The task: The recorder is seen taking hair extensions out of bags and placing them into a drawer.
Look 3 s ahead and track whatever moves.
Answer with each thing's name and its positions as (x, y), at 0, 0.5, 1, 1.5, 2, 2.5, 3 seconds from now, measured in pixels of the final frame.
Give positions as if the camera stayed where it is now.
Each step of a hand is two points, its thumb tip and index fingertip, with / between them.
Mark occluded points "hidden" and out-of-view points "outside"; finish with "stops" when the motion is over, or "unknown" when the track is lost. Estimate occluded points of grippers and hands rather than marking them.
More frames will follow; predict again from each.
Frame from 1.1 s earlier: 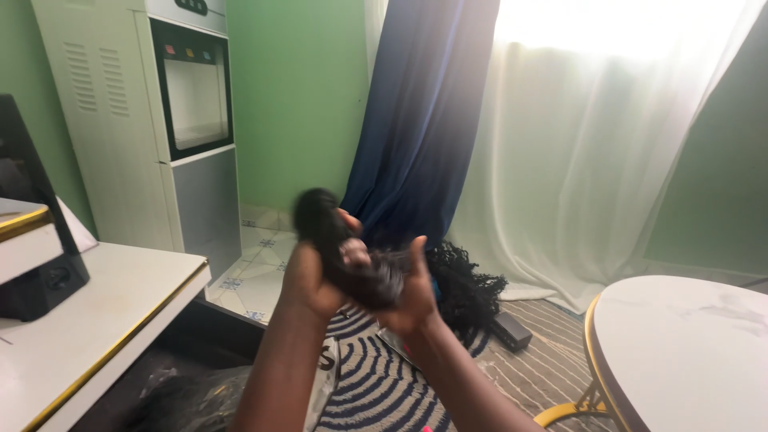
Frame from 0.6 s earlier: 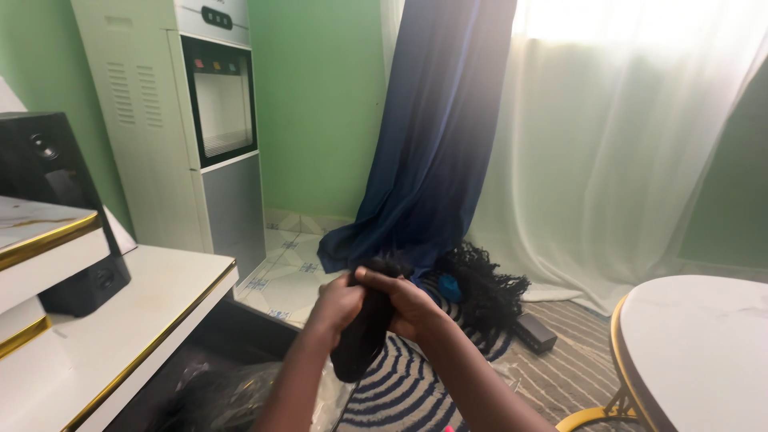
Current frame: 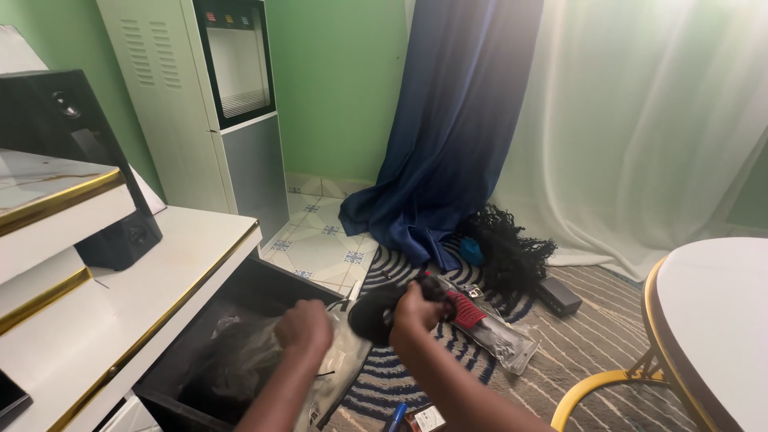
clear plastic bag with black lettering: (270, 366) (283, 396) (293, 390) (315, 381) (279, 368) stops
brown bottle with white label: (426, 419) (426, 419) (426, 419) (426, 419) (426, 419) (447, 406) (439, 286)
left hand: (321, 323)/(312, 313) (324, 343)/(306, 348) (340, 340)/(328, 324) (370, 316)/(358, 303) (434, 320)/(425, 300) (442, 339)/(432, 320) (442, 345)/(430, 279)
right hand: (410, 284)/(438, 301) (287, 371)/(286, 366) (269, 373)/(274, 363) (396, 329)/(388, 325) (480, 405)/(470, 390) outside/(452, 401) (450, 276)/(435, 265)

